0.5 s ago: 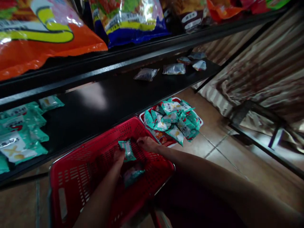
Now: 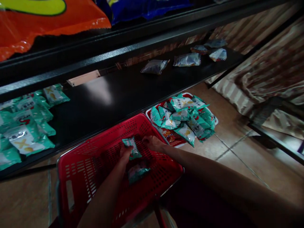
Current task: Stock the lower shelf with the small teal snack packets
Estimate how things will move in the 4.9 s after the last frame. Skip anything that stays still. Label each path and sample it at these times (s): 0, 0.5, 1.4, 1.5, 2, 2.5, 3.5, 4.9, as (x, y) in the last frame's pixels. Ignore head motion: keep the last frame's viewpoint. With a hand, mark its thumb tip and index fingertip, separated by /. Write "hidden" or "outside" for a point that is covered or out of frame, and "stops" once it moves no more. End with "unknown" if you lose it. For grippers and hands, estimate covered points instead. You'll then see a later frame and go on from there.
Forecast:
small teal snack packet: (132, 148) (132, 151) (120, 147) (120, 148) (116, 152) (115, 151) (98, 143) (89, 145)
left hand: (135, 145)/(131, 144) (131, 147)/(128, 143) (118, 146)/(115, 139) (117, 148)/(114, 140) (116, 154)/(109, 139) (111, 152)/(108, 138) (79, 156)/(79, 154) (81, 160)/(83, 143)
right hand: (145, 143)/(141, 144) (134, 140)/(133, 144) (120, 139)/(121, 136) (120, 141)/(121, 137) (115, 137)/(117, 136) (114, 129)/(120, 131) (114, 147)/(117, 147) (100, 152)/(106, 149)

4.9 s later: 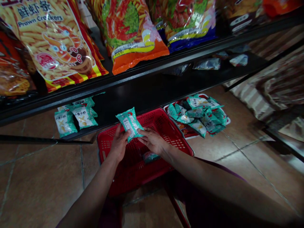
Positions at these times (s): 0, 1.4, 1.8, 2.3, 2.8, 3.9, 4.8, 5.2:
small teal snack packet: (130, 124) (139, 130) (140, 129) (138, 129) (133, 125) (131, 121) (129, 120) (131, 119)
left hand: (131, 130)/(126, 122) (136, 143)/(133, 133) (137, 143)/(134, 132) (135, 142)/(132, 131) (132, 138)/(129, 130) (133, 135)/(127, 125) (134, 139)/(131, 125) (130, 139)/(131, 124)
right hand: (138, 130)/(141, 129) (148, 114)/(149, 119) (149, 115)/(149, 118) (149, 114)/(147, 117) (141, 121)/(142, 118) (138, 127)/(141, 117) (131, 133)/(130, 121) (134, 127)/(133, 122)

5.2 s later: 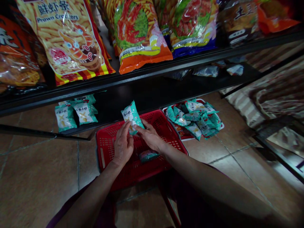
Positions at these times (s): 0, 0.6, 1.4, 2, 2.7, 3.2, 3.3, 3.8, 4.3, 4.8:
small teal snack packet: (132, 118) (133, 119) (122, 130) (124, 129) (126, 128) (127, 125) (127, 126) (128, 128) (127, 127) (126, 124)
left hand: (130, 136)/(132, 122) (130, 130)/(127, 124) (115, 123)/(118, 120) (115, 124)/(117, 121) (115, 123)/(118, 120) (111, 121)/(112, 120) (111, 121)/(113, 120) (114, 122)/(112, 122) (114, 121)/(112, 121) (116, 123)/(114, 121)
right hand: (135, 125)/(134, 120) (138, 122)/(136, 122) (131, 133)/(133, 129) (132, 131)/(137, 130) (133, 132)/(138, 130) (138, 130)/(143, 127) (139, 130)/(143, 127) (139, 131)/(142, 128) (138, 133)/(140, 128) (137, 133)/(140, 130)

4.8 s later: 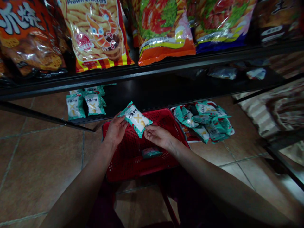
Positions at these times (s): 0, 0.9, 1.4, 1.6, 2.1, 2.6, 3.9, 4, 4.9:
small teal snack packet: (136, 119) (135, 120) (135, 119) (140, 124) (147, 126) (149, 124) (143, 119) (143, 119) (140, 119)
left hand: (126, 116)/(124, 114) (134, 120)/(132, 113) (133, 120)/(132, 112) (138, 124)/(138, 116) (143, 130)/(145, 122) (142, 131)/(142, 122) (136, 126)/(136, 121) (136, 126)/(136, 120) (139, 127)/(138, 123)
right hand: (145, 128)/(148, 126) (140, 132)/(141, 129) (151, 121)/(149, 120) (151, 114)/(149, 115) (156, 113)/(157, 113) (159, 113)/(160, 112) (150, 115)/(149, 114) (148, 116)/(148, 115) (143, 120)/(142, 115)

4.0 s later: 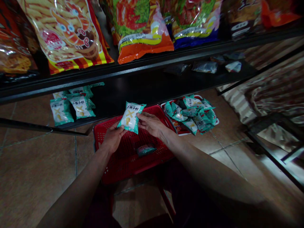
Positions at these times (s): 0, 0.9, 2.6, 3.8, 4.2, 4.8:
small teal snack packet: (132, 117) (128, 118) (102, 91) hidden hidden hidden
left hand: (126, 125)/(125, 119) (127, 126)/(127, 122) (104, 95)/(97, 90) (103, 96)/(101, 89) stops
right hand: (137, 115)/(137, 113) (132, 119)/(131, 113) (105, 90)/(108, 86) (103, 86)/(103, 85) (103, 87)/(102, 86) (104, 88)/(103, 86)

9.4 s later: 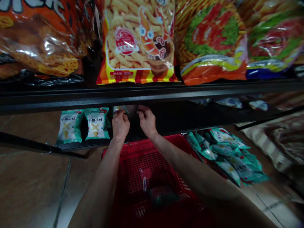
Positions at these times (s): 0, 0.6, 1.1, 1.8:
small teal snack packet: (162, 196) (162, 196) (157, 185) (186, 166)

